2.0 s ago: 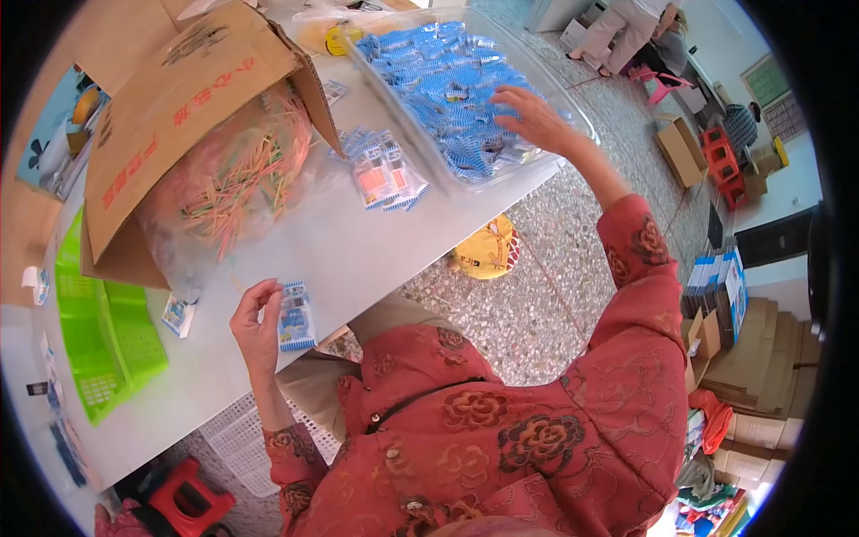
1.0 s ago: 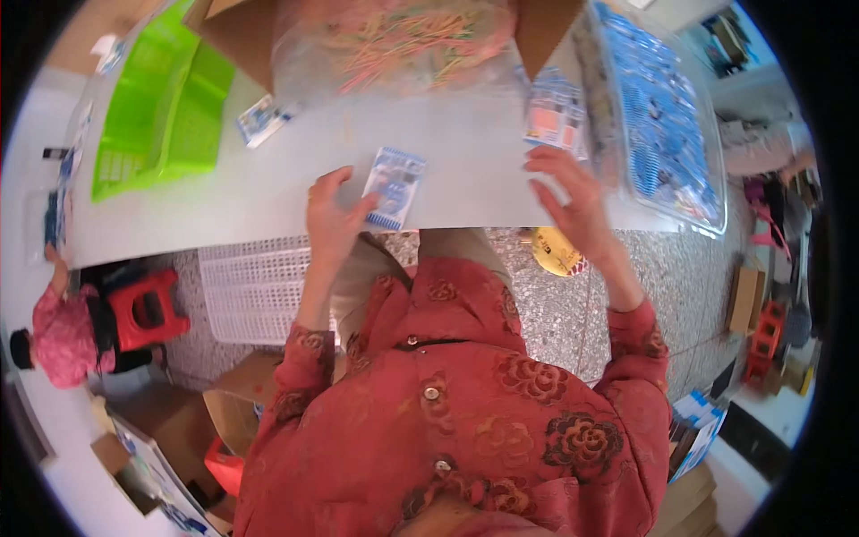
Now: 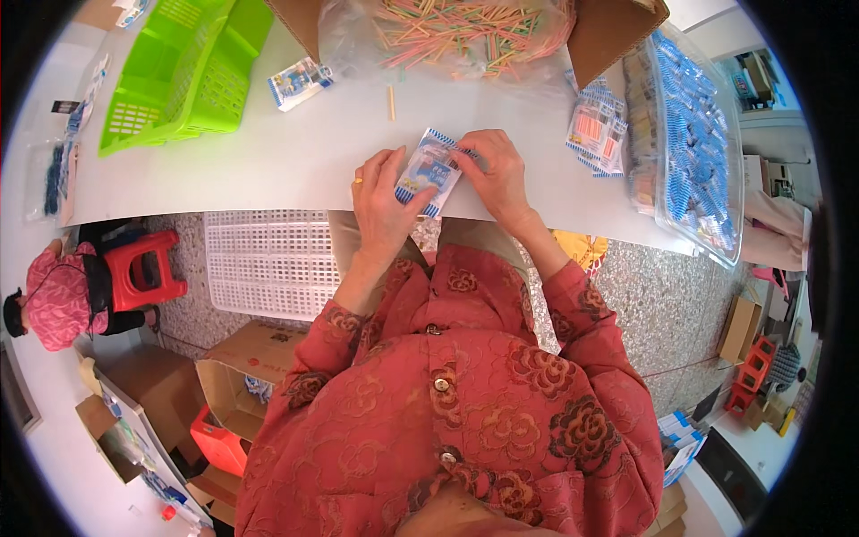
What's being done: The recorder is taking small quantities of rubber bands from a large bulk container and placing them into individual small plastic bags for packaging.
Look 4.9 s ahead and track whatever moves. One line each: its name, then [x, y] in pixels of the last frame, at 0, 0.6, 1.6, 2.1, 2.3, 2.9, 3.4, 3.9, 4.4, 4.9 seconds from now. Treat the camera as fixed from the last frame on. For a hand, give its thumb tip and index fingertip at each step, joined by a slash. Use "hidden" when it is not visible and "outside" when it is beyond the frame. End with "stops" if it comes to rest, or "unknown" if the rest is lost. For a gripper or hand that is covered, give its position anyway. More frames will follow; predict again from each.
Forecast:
small blue-striped plastic bag: [429, 170] [442, 188] [420, 179] [397, 152] [406, 156] [415, 157] [414, 156] [406, 154] [415, 155] [421, 160]
bunch of green and orange sticks: hidden hidden hidden hidden hidden hidden [414, 10] [465, 48] [456, 101] [440, 121]
left hand: [425, 192]/[405, 155] [438, 193]/[434, 192] [425, 185]/[421, 180] [397, 167]/[391, 170] [401, 172]/[396, 172] [411, 174]/[402, 175] [409, 171]/[401, 172] [398, 170]/[393, 173] [406, 169]/[396, 169] [416, 170]/[407, 166]
right hand: [457, 158]/[461, 146] [460, 175]/[463, 162] [442, 176]/[439, 167] [446, 26]/[440, 22] [421, 10]/[416, 5] [408, 13]/[405, 5] [409, 19]/[406, 2] [458, 61]/[464, 57] [444, 108]/[447, 106] [423, 133]/[427, 125]

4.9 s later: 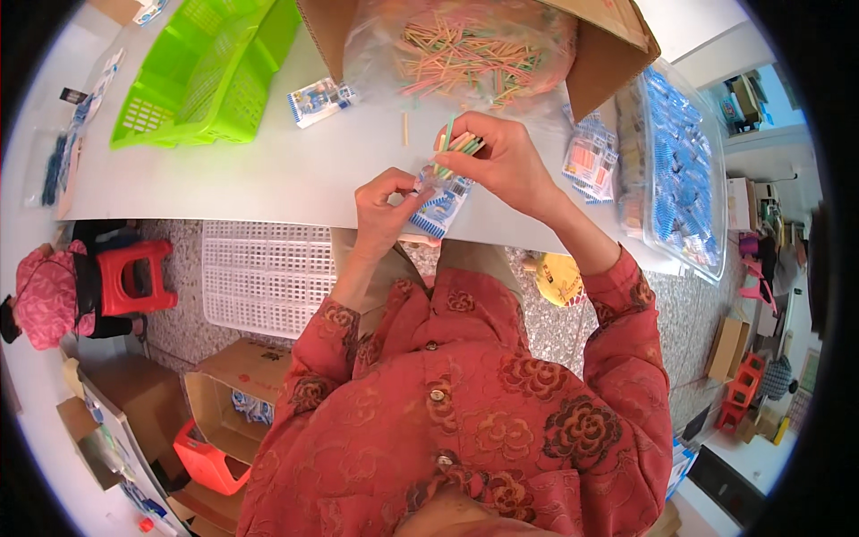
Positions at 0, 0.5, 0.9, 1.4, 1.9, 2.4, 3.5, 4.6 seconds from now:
small blue-striped plastic bag: [432, 184] [435, 182] [439, 167] [429, 154] [431, 155] [481, 156] [591, 168] [591, 168]
bunch of green and orange sticks: [456, 148] [450, 158] [440, 167] [427, 166] [427, 165] [484, 164] hidden [583, 176]
left hand: [425, 194]/[417, 190] [432, 194]/[426, 191] [433, 183]/[431, 173] [428, 177]/[428, 162] [419, 174]/[416, 163] [440, 176]/[438, 161] [433, 206]/[420, 179] [430, 198]/[417, 177]
right hand: [440, 158]/[443, 151] [445, 170]/[440, 158] [449, 143]/[441, 132] [439, 161]/[430, 134] [437, 153]/[430, 137] [482, 162]/[475, 144] [534, 173]/[554, 142] [460, 181]/[463, 174]

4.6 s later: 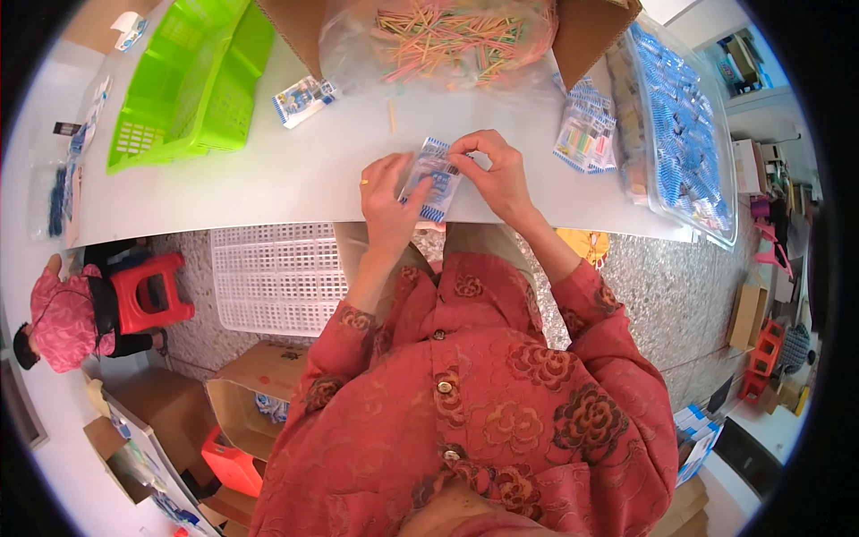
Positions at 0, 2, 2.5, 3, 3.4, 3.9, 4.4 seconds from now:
small blue-striped plastic bag: [429, 176] [392, 167] [396, 172] [400, 171] [401, 171] stops
left hand: [425, 181]/[409, 162] [390, 176]/[385, 179] [391, 182]/[387, 185] stops
right hand: [453, 161]/[454, 154] [399, 119]/[399, 116] [407, 32]/[408, 29] [411, 69]/[412, 64] [412, 71]/[410, 69] [422, 57]/[419, 56] [400, 66]/[398, 59]

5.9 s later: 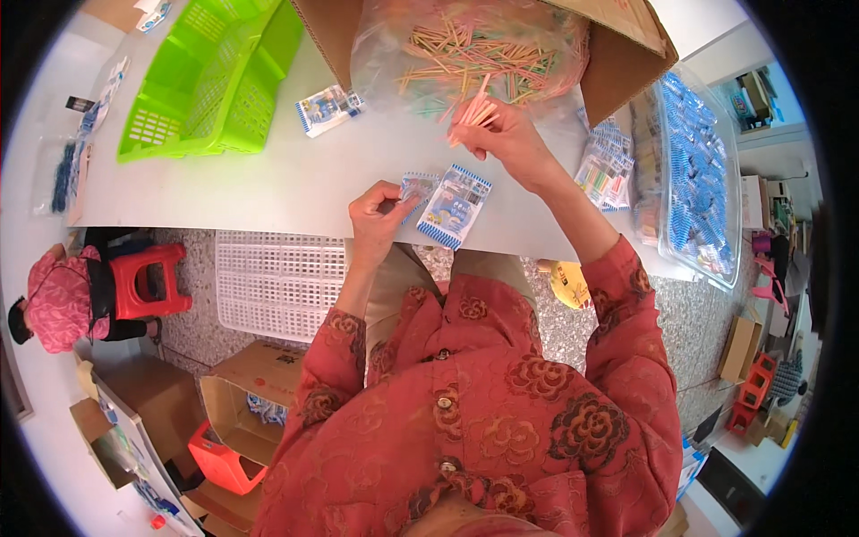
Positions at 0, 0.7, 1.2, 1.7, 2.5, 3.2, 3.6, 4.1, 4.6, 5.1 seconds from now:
small blue-striped plastic bag: [419, 189] [429, 184] [447, 184] [445, 173] [418, 166] [426, 162] [395, 159] [402, 167] [427, 177] [432, 182]
bunch of pink and orange sticks: [472, 113] [467, 132] [473, 137] [452, 160] [421, 174] [424, 174] [398, 171] [402, 175] [424, 185] [430, 188]
left hand: [413, 197]/[404, 198] [419, 194]/[413, 196] [441, 197]/[436, 193] [442, 188]/[440, 180] [418, 177]/[423, 164] [424, 185]/[427, 171] [400, 180]/[398, 172] [404, 185]/[398, 189] [423, 192]/[416, 193] [430, 197]/[426, 194]
right hand: [453, 130]/[456, 135] [453, 147]/[450, 150] [453, 158]/[455, 156] [453, 142]/[440, 134] [457, 131]/[439, 98] [444, 162]/[429, 137] [467, 206]/[449, 195] [460, 190]/[445, 179] [452, 137]/[443, 126] [435, 155]/[425, 144]

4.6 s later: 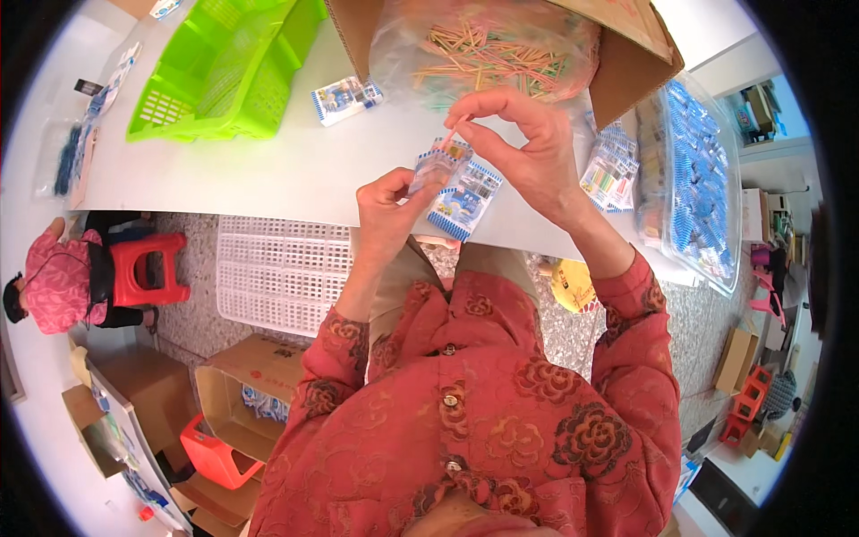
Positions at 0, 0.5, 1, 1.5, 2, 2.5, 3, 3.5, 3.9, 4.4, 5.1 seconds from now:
small blue-striped plastic bag: [438, 169] [442, 174] [395, 156] [402, 160] [403, 160] [401, 159] [404, 159] [416, 163] [423, 159] [449, 125] [474, 121]
bunch of pink and orange sticks: [434, 177] [439, 180] [396, 166] [404, 169] [405, 169] [403, 169] [404, 167] [414, 170] [421, 166] [448, 134] [471, 131]
few orange and green sticks: hidden hidden hidden hidden hidden [467, 112] [461, 103] [453, 91] [450, 115] [474, 82] [498, 87]
left hand: [432, 184]/[425, 185] [440, 189]/[436, 185] [398, 173]/[396, 163] [404, 180]/[403, 168] [404, 180]/[403, 166] [405, 176]/[404, 167] [405, 177]/[405, 170] [411, 180]/[404, 183] [419, 179]/[416, 171] [447, 144]/[446, 139] [467, 142]/[469, 135]
right hand: [467, 126]/[460, 115] [449, 144]/[439, 133] [487, 79]/[479, 67] [480, 88]/[473, 87] [484, 103]/[470, 97] [478, 105]/[472, 104] [464, 109]/[459, 107] [450, 103]/[447, 105] [443, 128]/[444, 131] [466, 95]/[462, 94] [489, 53]/[461, 49]

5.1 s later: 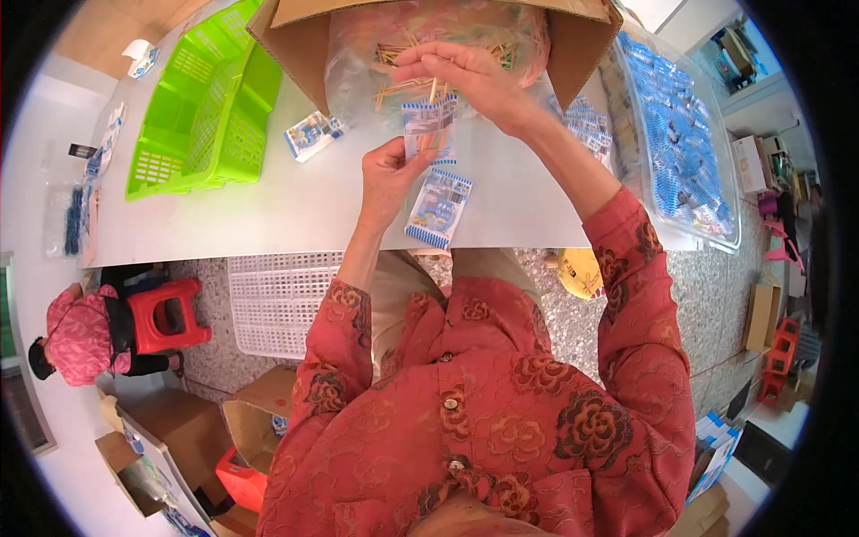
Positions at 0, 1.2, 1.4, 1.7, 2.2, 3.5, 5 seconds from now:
small blue-striped plastic bag: [429, 130] [445, 141] [464, 157] [547, 170] [577, 166] stops
bunch of pink and orange sticks: [428, 141] [444, 157] [462, 168] [541, 182] [573, 172] stops
few orange and green sticks: [436, 94] [446, 153] [465, 166] [544, 180] [576, 170] stops
left hand: [430, 152]/[431, 144] [418, 145]/[419, 142] [449, 176]/[445, 170] [446, 180]/[442, 164] [400, 188]/[392, 184] [435, 227]/[410, 193] [433, 223]/[425, 217]
right hand: [424, 63]/[400, 66] [454, 142]/[444, 130] [463, 169]/[458, 153] [539, 177]/[535, 162] [584, 168]/[599, 146] [457, 196]/[463, 159] [450, 203]/[453, 192]

